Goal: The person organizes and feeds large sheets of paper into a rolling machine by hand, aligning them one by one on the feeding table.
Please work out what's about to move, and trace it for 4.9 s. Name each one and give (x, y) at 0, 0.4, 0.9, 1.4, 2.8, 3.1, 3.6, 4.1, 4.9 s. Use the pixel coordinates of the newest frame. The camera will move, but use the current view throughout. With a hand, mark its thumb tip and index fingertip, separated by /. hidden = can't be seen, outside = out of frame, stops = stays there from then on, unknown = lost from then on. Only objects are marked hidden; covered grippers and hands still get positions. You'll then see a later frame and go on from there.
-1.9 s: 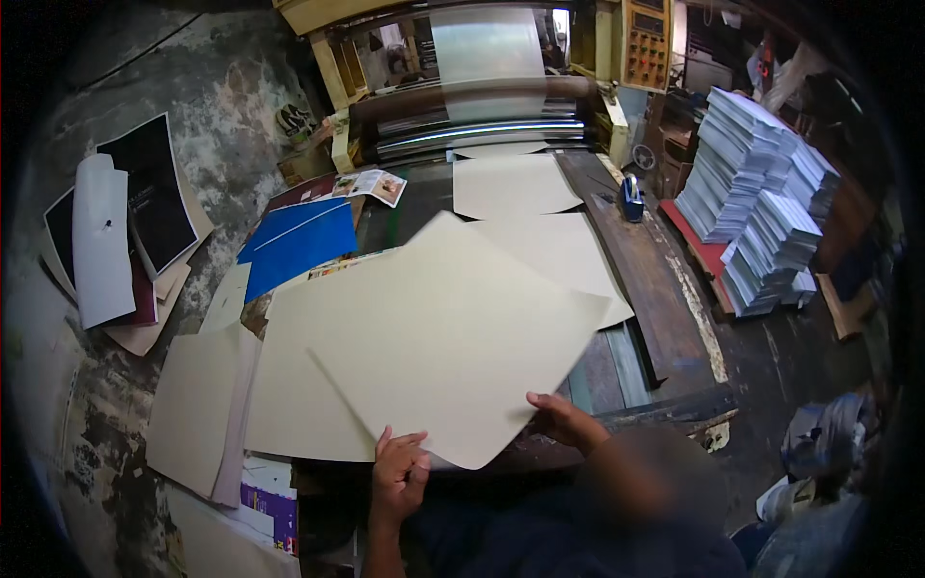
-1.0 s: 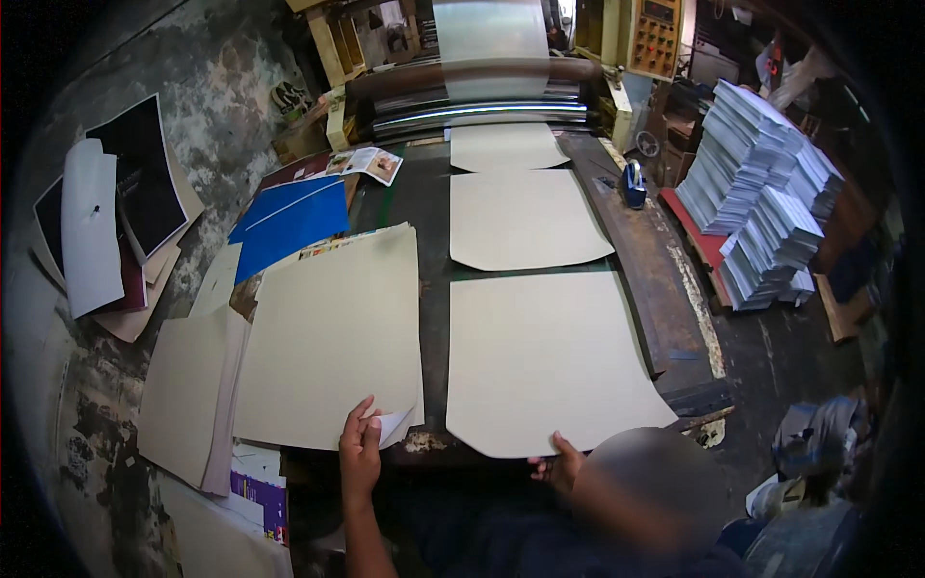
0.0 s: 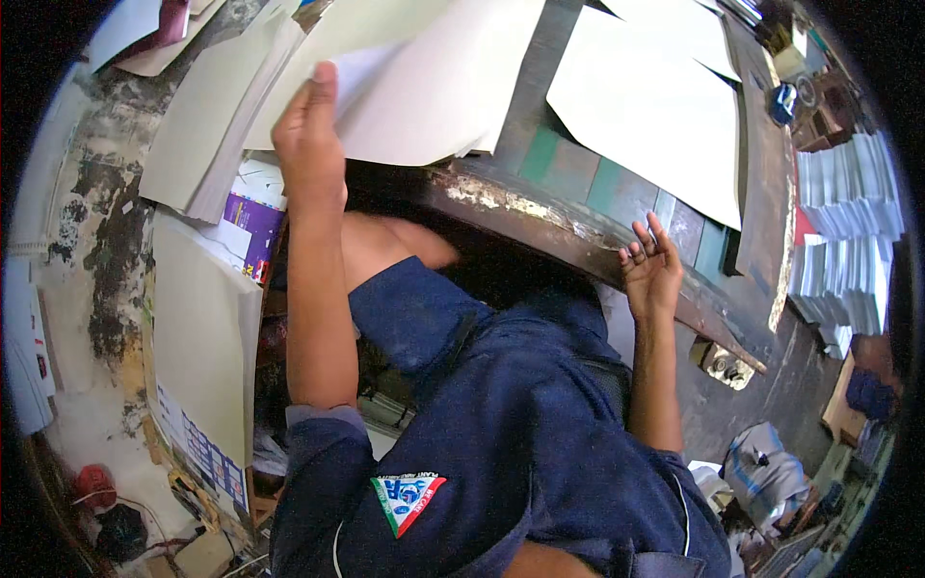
large cream paper sheet: (405, 65) (426, 63) (653, 153) (717, 162) hidden hidden hidden hidden hidden
large cream paper sheet: hidden hidden hidden hidden (639, 174) (649, 206) (653, 157) outside outside
large cream paper sheet: hidden hidden hidden hidden (408, 34) (407, 29) (400, 25) outside (717, 216)
left hand: (314, 65)/(344, 65) (411, 112)/(431, 132) (488, 188)/(476, 143) (439, 174)/(439, 150) (449, 179)/(443, 137) (430, 156)/(430, 145) (433, 138)/(426, 140) (478, 164)/(479, 169) (441, 171)/(438, 147)
right hand: (665, 235)/(649, 215) (675, 227)/(655, 206) (635, 248)/(616, 251) (620, 260)/(593, 262) (607, 268)/(591, 268) (598, 292)/(579, 291) (642, 227)/(615, 225) (648, 216)/(616, 209) (615, 291)/(593, 287)

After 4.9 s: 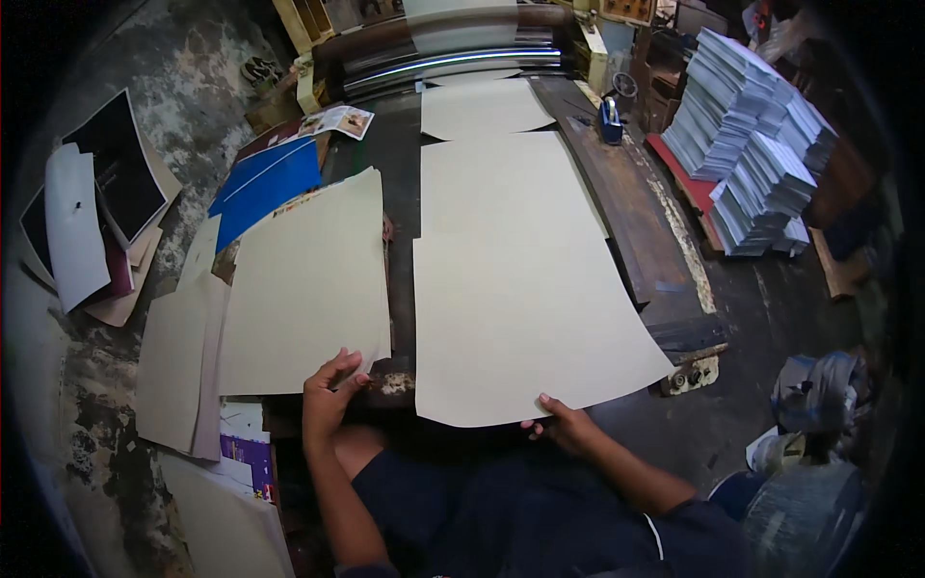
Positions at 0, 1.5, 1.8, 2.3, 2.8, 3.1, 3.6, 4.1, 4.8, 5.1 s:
large cream paper sheet: (523, 325) (471, 56) (471, 56) (471, 56) (471, 56) (471, 56) hidden hidden hidden hidden
large cream paper sheet: (306, 289) (306, 289) (519, 199) (496, 139) (496, 139) (496, 139) (496, 139) hidden hidden hidden
large cream paper sheet: hidden (336, 246) (324, 252) (313, 238) (507, 221) (515, 242) (464, 97) (464, 97) hidden hidden
large cream paper sheet: hidden hidden hidden hidden (308, 277) (308, 277) (502, 213) (434, 113) stops
large cream paper sheet: hidden hidden hidden hidden hidden hidden (301, 271) (314, 253) (501, 292) (507, 272)
left hand: (367, 378)/(359, 360) (347, 363)/(345, 361) (355, 361)/(351, 357) (326, 365)/(341, 363) (386, 392)/(366, 348) (369, 384)/(357, 357) (308, 361)/(323, 353) (353, 362)/(371, 362) (373, 385)/(359, 353) (368, 384)/(359, 356)
right hand: (543, 395)/(529, 401) (487, 285)/(494, 277) (427, 234)/(432, 203) (483, 258)/(475, 260) (517, 365)/(506, 376) (517, 372)/(504, 382) (525, 295)/(503, 309) (518, 266)/(497, 275) (527, 390)/(514, 399) (533, 358)/(515, 369)

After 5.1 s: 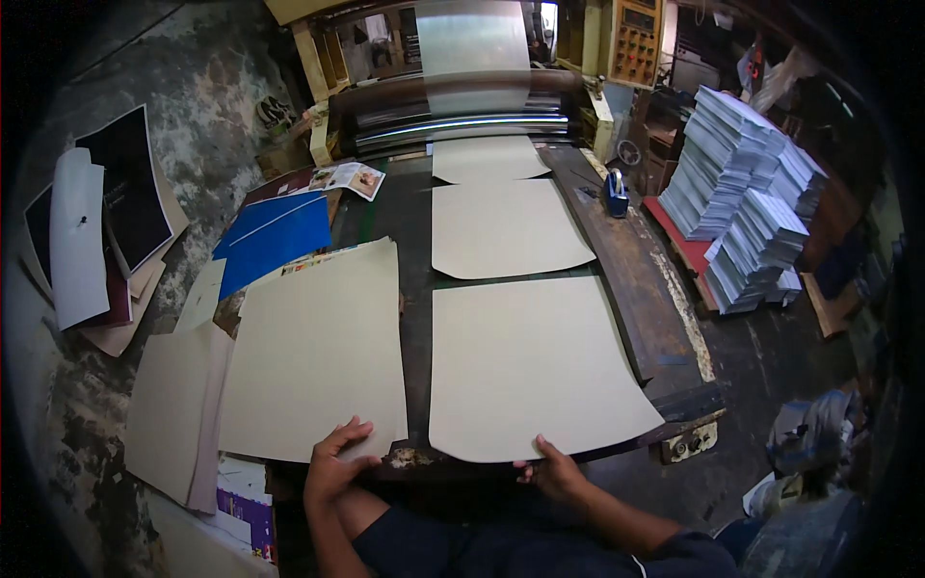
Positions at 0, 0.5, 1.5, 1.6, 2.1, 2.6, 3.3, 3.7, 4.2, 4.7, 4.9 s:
large cream paper sheet: (530, 368) (515, 330) (496, 262) (496, 262) (496, 262) (496, 262) (496, 262) hidden hidden hidden hidden
large cream paper sheet: (315, 355) (304, 359) (522, 401) (533, 411) (526, 384) (522, 345) (466, 206) stops
large cream paper sheet: hidden hidden (314, 360) (314, 360) (312, 362) (308, 357) (528, 409) (527, 424) (525, 399) (481, 377) (490, 278)
large cream paper sheet: hidden hidden hidden hidden hidden hidden (312, 360) (312, 360) (314, 360) (287, 368) (348, 364)
left hand: (381, 461)/(370, 433) (327, 431)/(335, 426) (389, 466)/(375, 439) (385, 462)/(373, 438) (363, 431)/(361, 422) (340, 437)/(346, 435) (406, 465)/(388, 433) (389, 459)/(374, 431) (371, 433)/(375, 426) (330, 435)/(347, 430) (394, 457)/(404, 453)
right hand: (540, 436)/(521, 446) (537, 397)/(524, 397) (559, 471)/(547, 479) (561, 477)/(548, 485) (564, 449)/(549, 458) (567, 426)/(562, 419) (551, 471)/(541, 474) (551, 490)/(536, 495) (549, 459)/(532, 468) (555, 416)/(539, 419) (567, 414)/(547, 413)

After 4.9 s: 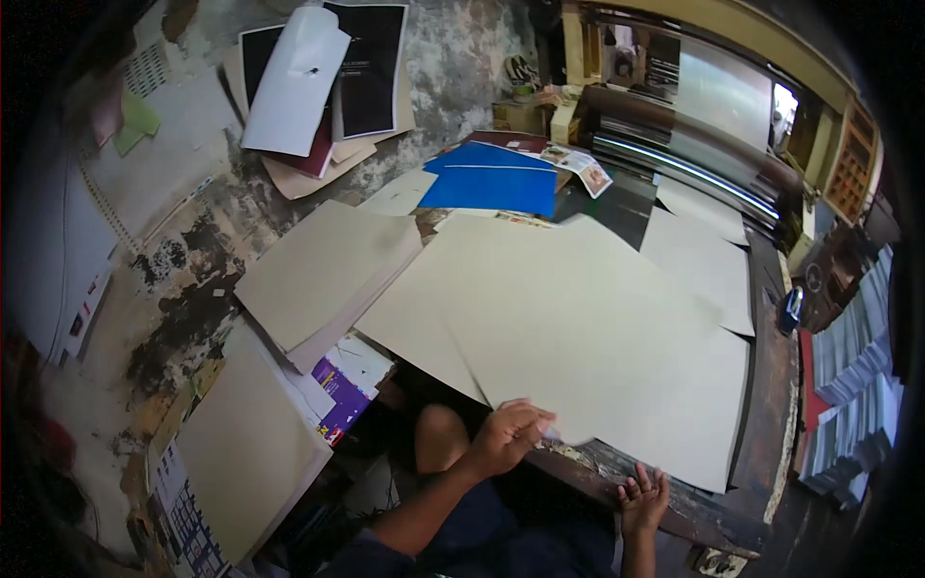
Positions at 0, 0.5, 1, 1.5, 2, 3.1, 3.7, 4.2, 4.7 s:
large cream paper sheet: (571, 325) (662, 446) (665, 450) (668, 445) (672, 391) (706, 315) stops
large cream paper sheet: hidden (516, 303) (516, 303) (521, 300) (502, 302) (653, 449) (672, 439) (685, 393) (719, 307)
large cream paper sheet: hidden hidden hidden hidden hidden (505, 305) (513, 304) (514, 300) (642, 400)
left hand: (540, 424)/(546, 425) (534, 434)/(539, 400) (522, 415)/(524, 396) (477, 363)/(490, 371) (490, 363)/(499, 373) (517, 401)/(514, 389) (521, 394)/(524, 382) (511, 381)/(517, 384) (561, 473)/(563, 463)
right hand: (667, 473)/(651, 464) (637, 513)/(623, 515) (627, 526)/(609, 523) (628, 521)/(610, 518) (661, 466)/(646, 467) (626, 516)/(609, 515) (633, 508)/(614, 507) (657, 466)/(639, 464) (659, 483)/(643, 476)

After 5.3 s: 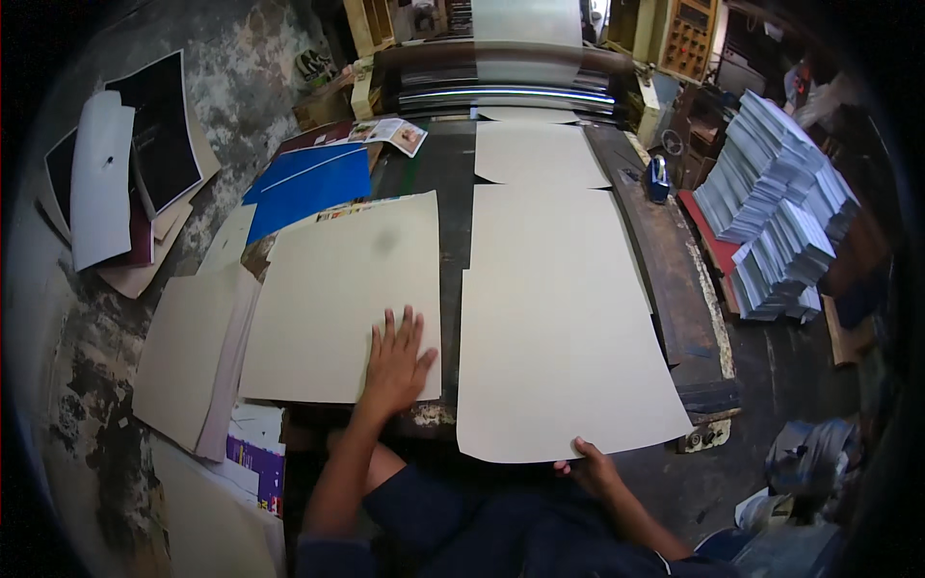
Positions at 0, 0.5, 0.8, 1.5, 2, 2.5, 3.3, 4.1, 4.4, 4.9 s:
large cream paper sheet: (561, 364) (566, 371) (559, 345) (548, 223) stops
large cream paper sheet: (347, 301) (347, 301) (339, 303) (374, 296) (549, 351) (564, 373) (556, 314) (548, 229) stops
large cream paper sheet: hidden hidden hidden hidden (347, 299) (347, 299) (340, 295) (541, 348) (558, 378) (561, 367)
left hand: (432, 350)/(412, 313) (436, 395)/(422, 354) (405, 361)/(413, 351) (433, 389)/(431, 385) (453, 415)/(434, 369) (429, 390)/(416, 370) (385, 366)/(394, 361) (448, 421)/(433, 384) (428, 399)/(415, 374) (405, 369)/(406, 362)
right hand: (578, 437)/(563, 445) (576, 446)/(557, 452) (580, 419)/(560, 428) (603, 386)/(583, 378) (586, 421)/(573, 427) (581, 450)/(564, 456) (586, 387)/(566, 393) (580, 432)/(568, 436) (578, 457)/(561, 463) (581, 449)/(558, 458)

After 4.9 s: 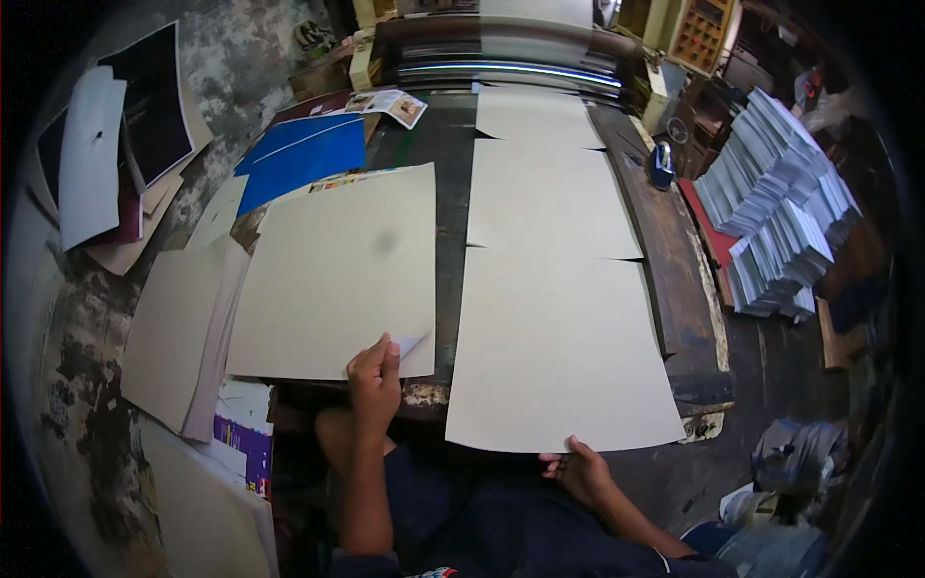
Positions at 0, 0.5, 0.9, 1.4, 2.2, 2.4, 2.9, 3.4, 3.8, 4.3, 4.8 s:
large cream paper sheet: (558, 350) (560, 300) (563, 206) stops
large cream paper sheet: (338, 275) (299, 290) (449, 321) (517, 339) (576, 355) (581, 339) (548, 299) (535, 265) stops
bundle of cream paper sheets: (179, 335) (179, 335) (179, 335) (179, 335) (181, 326) (185, 323) (187, 324) (209, 343) (240, 343) (332, 278) (330, 284)
left hand: (397, 347)/(398, 340) (360, 330)/(378, 333) (479, 417)/(477, 409) (202, 413)/(178, 408) (136, 405)/(139, 411) (138, 396)/(149, 407) (188, 388)/(186, 382) (250, 408)/(244, 398) (230, 430)/(225, 419) (307, 349)/(300, 349) (413, 339)/(392, 299)
right hand: (574, 436)/(551, 444) (595, 379)/(572, 380) (601, 367)/(574, 363) (594, 397)/(581, 395) (573, 429)/(553, 438) (580, 409)/(558, 418) (584, 373)/(567, 373) (265, 332)/(276, 332) (292, 314)/(296, 305) (409, 258)/(408, 267) (527, 310)/(530, 333)

